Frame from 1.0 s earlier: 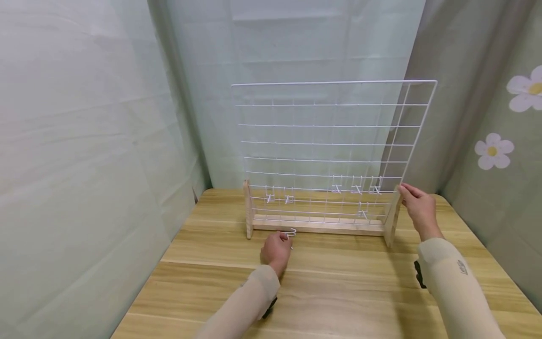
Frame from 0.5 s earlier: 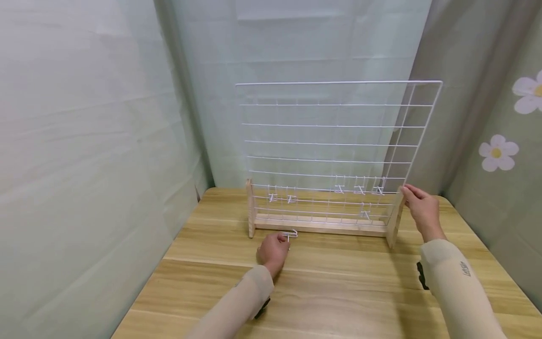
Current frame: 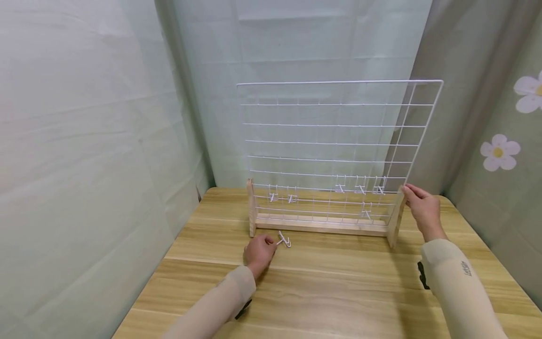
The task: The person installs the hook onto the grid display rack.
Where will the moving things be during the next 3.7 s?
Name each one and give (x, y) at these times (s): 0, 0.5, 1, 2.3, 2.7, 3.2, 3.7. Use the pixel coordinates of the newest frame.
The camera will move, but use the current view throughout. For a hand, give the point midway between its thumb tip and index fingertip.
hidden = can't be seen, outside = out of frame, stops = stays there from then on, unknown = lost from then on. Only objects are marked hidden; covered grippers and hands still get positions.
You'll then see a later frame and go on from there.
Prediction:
small white wire hook: (284, 240) (283, 241) (283, 241) (275, 233) (261, 223) (254, 193) (268, 166)
left hand: (266, 246) (269, 244) (270, 244) (265, 236) (253, 225) (246, 195) (258, 170)

